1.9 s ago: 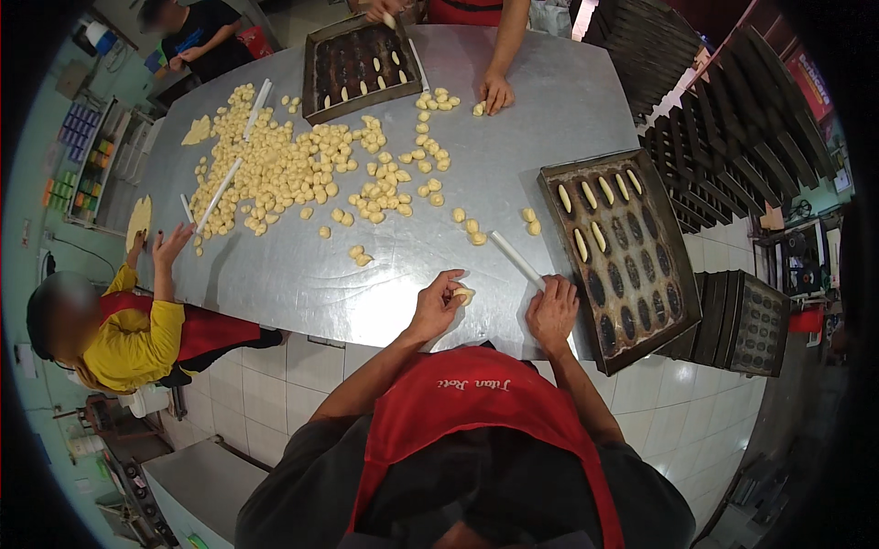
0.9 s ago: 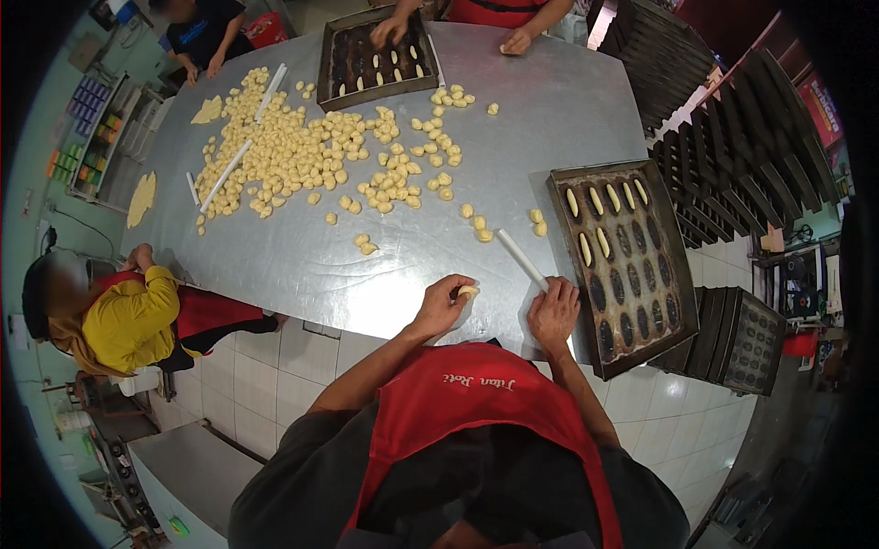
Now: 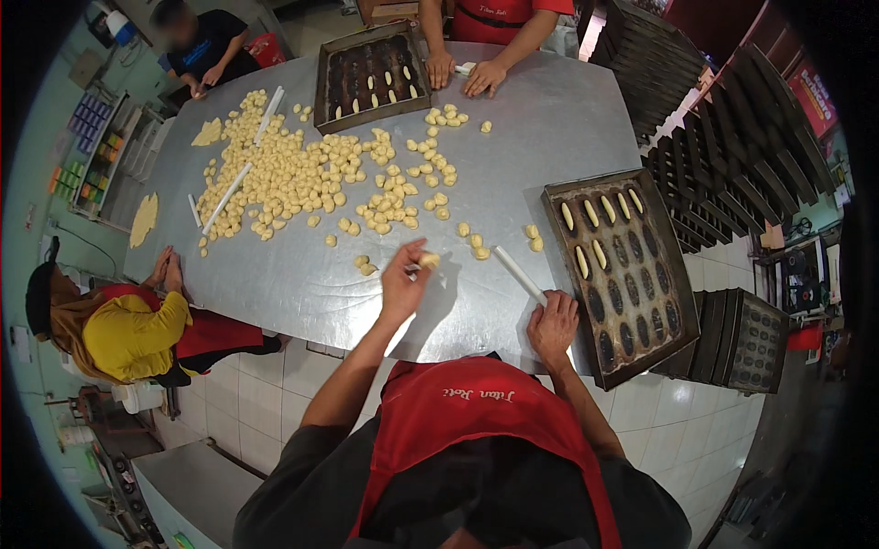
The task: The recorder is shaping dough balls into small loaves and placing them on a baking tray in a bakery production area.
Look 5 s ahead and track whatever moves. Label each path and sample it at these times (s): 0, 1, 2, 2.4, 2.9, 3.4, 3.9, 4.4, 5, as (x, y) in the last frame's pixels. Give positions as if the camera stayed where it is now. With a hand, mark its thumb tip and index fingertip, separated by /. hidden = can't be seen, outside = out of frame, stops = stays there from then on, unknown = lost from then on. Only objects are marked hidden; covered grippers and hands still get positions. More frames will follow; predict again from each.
white rolling pin: (523, 279) (511, 263) (494, 267) (487, 269) (487, 269) (487, 269) (487, 269) (487, 269) (482, 299)
dough piece: (429, 259) (465, 304) (461, 310) (462, 316) (461, 319) (459, 322) (458, 324) (629, 247) (621, 249)
dough piece: hidden hidden hidden hidden hidden (343, 246) (361, 261) (380, 276) (469, 296)
left hand: (429, 263)/(425, 246) (465, 310)/(466, 292) (455, 333)/(457, 302) (447, 346)/(457, 323) (293, 205)/(265, 183) (355, 238)/(354, 234) (360, 217)/(352, 219) (375, 280)/(369, 265) (459, 301)/(450, 266)
right hand: (541, 308)/(548, 292) (524, 288)/(532, 274) (485, 315)/(485, 298) (475, 332)/(467, 313) (439, 325)/(450, 288) (433, 307)/(443, 273) (461, 341)/(463, 318) (634, 250)/(643, 242) (485, 305)/(482, 292)

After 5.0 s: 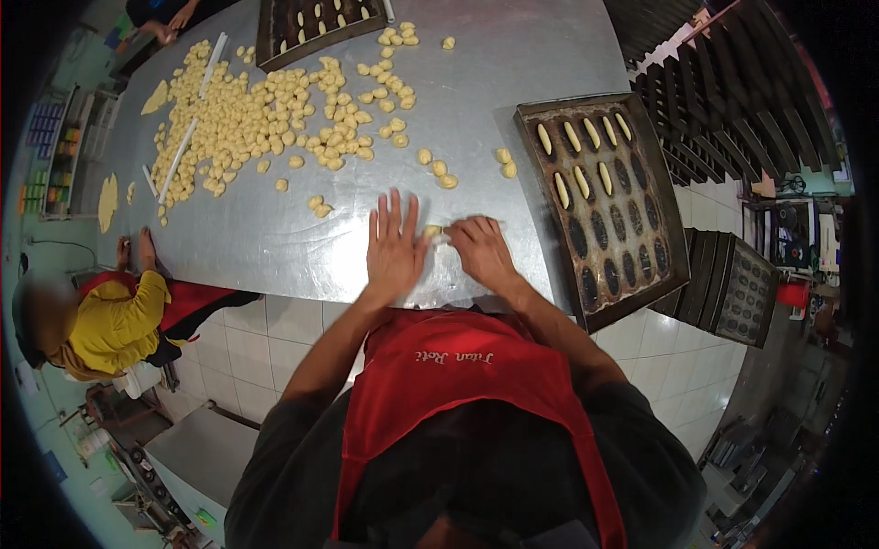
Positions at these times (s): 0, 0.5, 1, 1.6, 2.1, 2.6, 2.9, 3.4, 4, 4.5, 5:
white rolling pin: (448, 233) (449, 204) (441, 194) (441, 194) (441, 194) (441, 194) (441, 194) (435, 234) (445, 197) stops
dough piece: (433, 231) (430, 237) hidden hidden (425, 253) (676, 158) (623, 174) stops
dough piece: (315, 202) (315, 202) (315, 202) (281, 225) (356, 253) (392, 249) (408, 244) (425, 228) (425, 233) (420, 243) (415, 254)
left hand: (424, 236)/(410, 199) (429, 258)/(423, 221) (386, 245)/(387, 219) (292, 222)/(283, 215) (367, 253)/(362, 247) (394, 248)/(392, 241) (411, 249)/(406, 233) (413, 222)/(403, 186) (427, 249)/(418, 215) (365, 243)/(365, 226) (427, 157)/(421, 144)
right hand: (452, 238)/(449, 224) (457, 242)/(455, 226) (420, 231)/(413, 201) (408, 249)/(409, 211) (435, 260)/(434, 247) (647, 168)/(655, 160) (537, 191)/(541, 173) (442, 235)/(436, 219) (444, 239)/(434, 219) (401, 269)/(405, 229) (416, 265)/(418, 241)

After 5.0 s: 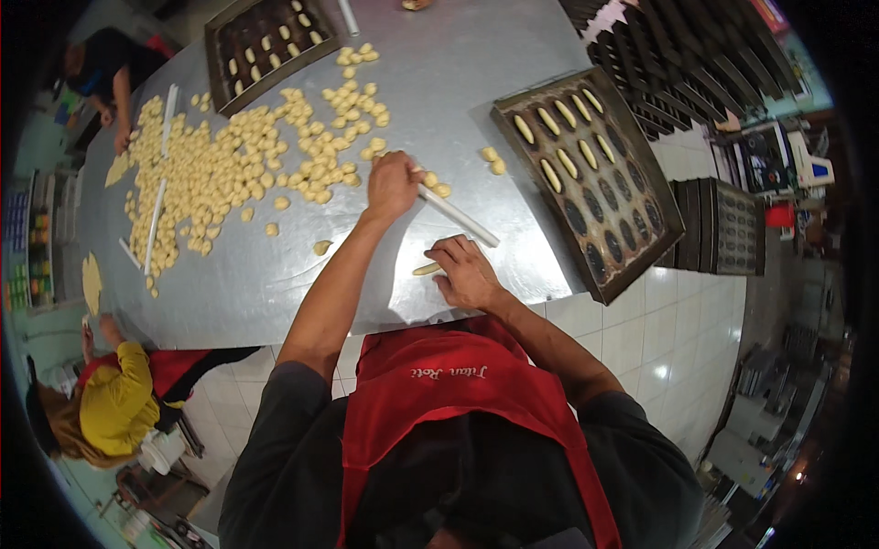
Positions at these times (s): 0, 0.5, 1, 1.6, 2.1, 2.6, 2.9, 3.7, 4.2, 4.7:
white rolling pin: (452, 211) (452, 211) (440, 201) (446, 247) (454, 212) (458, 212) (458, 212) (458, 212) (458, 212) (466, 243)
dough piece: (427, 269) (666, 109) (619, 143) stops
dough piece: (416, 170) (362, 265) (429, 244) (428, 244) (432, 249) hidden hidden (432, 259) (573, 218) (578, 218)
dough piece: (430, 180) (430, 180) (430, 180) (430, 180) (430, 180) (430, 180) (430, 180) (399, 160) (382, 248) (435, 251)
left hand: (416, 169)/(407, 157) (360, 262)/(354, 250) (426, 255)/(421, 234) (402, 240)/(382, 211) (413, 242)/(397, 218) (427, 293)/(422, 278) (387, 295)/(381, 278) (399, 166)/(395, 155) (382, 251)/(379, 237) (434, 265)/(424, 229)
right hand: (429, 279)/(426, 255) (651, 123)/(657, 120) (444, 215)/(450, 196) (443, 256)/(443, 234) (446, 235)/(430, 217) (403, 249)/(396, 225) (401, 273)/(394, 227) (437, 269)/(433, 247) (585, 224)/(594, 213) (458, 246)/(455, 228)

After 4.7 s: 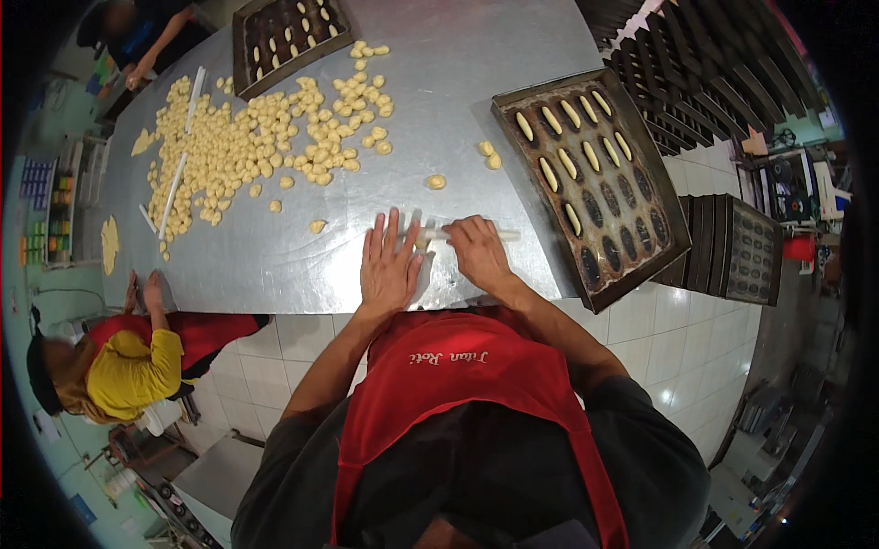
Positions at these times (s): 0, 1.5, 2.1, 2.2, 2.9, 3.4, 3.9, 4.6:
white rolling pin: (453, 235) (453, 204) (453, 204) (453, 204) (448, 239) (449, 231) (449, 210) (449, 210)
dough piece: (420, 240) hidden (544, 182) (628, 186) (590, 208) stops
dough piece: (486, 148) (486, 148) (453, 136) (426, 136) (426, 233) (426, 252) (423, 255) (418, 259)
left hand: (420, 254)/(412, 218) (364, 208)/(362, 196) (459, 142)/(454, 131) (432, 144)/(424, 135) (415, 244)/(402, 208) (424, 263)/(422, 229) (415, 279)/(418, 264) (442, 179)/(436, 167)
right hand: (447, 238)/(445, 220) (378, 240)/(388, 201) (545, 207)/(563, 192) (596, 200)/(610, 192) (447, 245)/(438, 227) (450, 244)/(449, 225) (407, 231)/(406, 219) (417, 270)/(413, 245)

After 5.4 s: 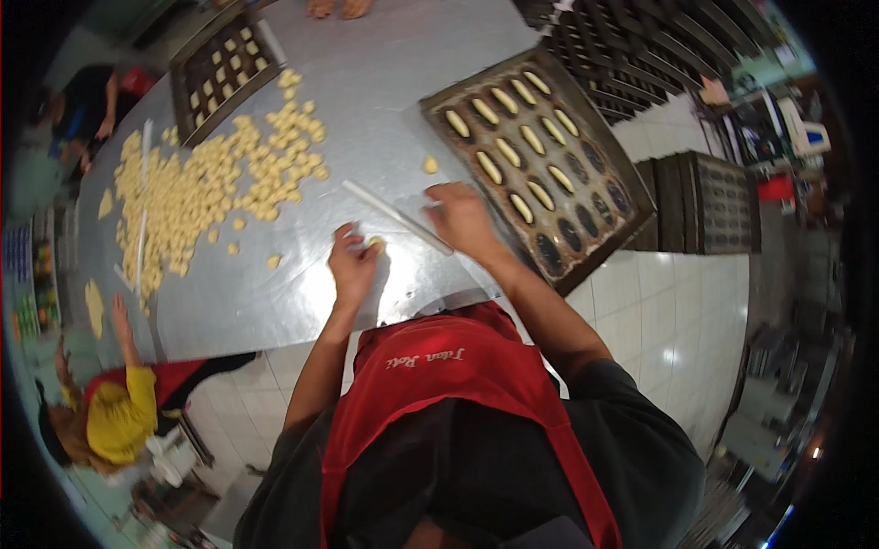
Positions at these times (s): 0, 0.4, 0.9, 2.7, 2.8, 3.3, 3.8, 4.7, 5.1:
white rolling pin: (398, 217) (389, 244) (398, 217) (402, 171) (402, 171) (402, 171) (402, 171) (389, 264) (394, 160)
dough piece: (375, 243) (373, 244) (380, 245) (578, 167) stops
dough piece: (430, 165) (430, 165) (430, 165) (392, 204) (370, 231) (357, 279) (350, 268) (365, 254) (369, 258)
left hand: (367, 247)/(356, 232) (359, 242)/(337, 211) (383, 264)/(369, 232) (398, 204)/(390, 192) (374, 231)/(366, 219) (357, 276)/(349, 268) (357, 268)/(350, 256) (366, 280)/(351, 249) (381, 292)/(367, 264)
right hand: (435, 213)/(439, 188) (393, 245)/(380, 230) (396, 235)/(396, 223) (592, 174)/(600, 156) (582, 181)/(587, 164) (549, 184)/(556, 173) (479, 184)/(492, 167) (392, 266)/(388, 246) (394, 272)/(373, 255)

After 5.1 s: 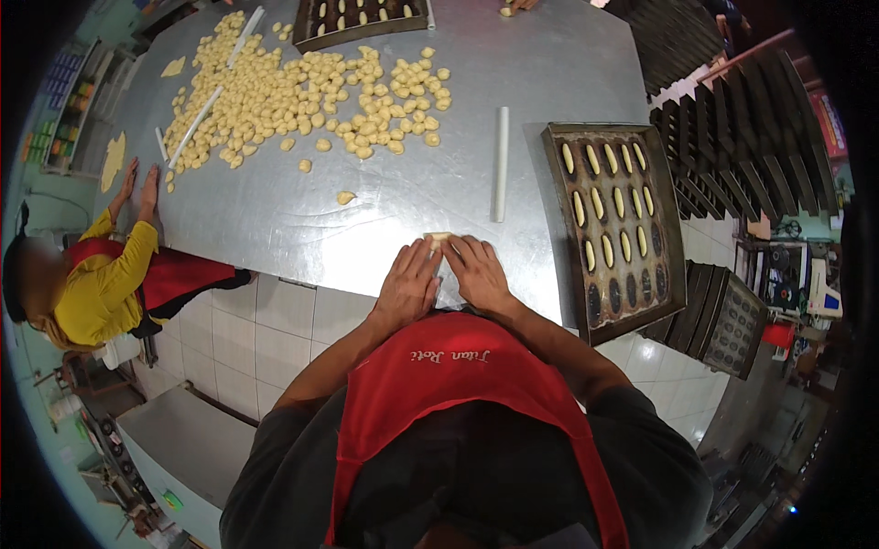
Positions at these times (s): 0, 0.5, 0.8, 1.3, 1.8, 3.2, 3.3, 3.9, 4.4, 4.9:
white rolling pin: (501, 163) (501, 163) (501, 163) (501, 163) (501, 163) (501, 163) (501, 163) (501, 163) (501, 163) (471, 189)
dough piece: (438, 237) hidden hidden hidden (655, 237) stops
dough piece: (345, 198) (347, 197) (355, 205) (388, 230) (418, 228) (436, 241) (444, 242) (524, 255) (594, 267) (597, 297)
dough piece: (305, 165) (305, 165) (305, 165) (305, 165) (305, 165) (305, 165) (305, 165) (312, 172) (408, 211) (454, 220)
left hand: (435, 274)/(435, 242) (340, 206)/(333, 188) (357, 208)/(355, 197) (389, 232)/(385, 218) (417, 234)/(416, 216) (433, 275)/(440, 251) (420, 260)/(423, 240) (324, 174)/(311, 161) (401, 214)/(404, 190) (442, 232)/(450, 211)
right hand: (455, 260)/(444, 237) (404, 252)/(415, 209) (408, 248)/(415, 220) (628, 214)/(633, 207) (551, 196)/(563, 181) (447, 244)/(441, 218) (427, 224)/(427, 193) (419, 243)/(423, 213) (587, 279)/(601, 271) (481, 210)/(487, 195)

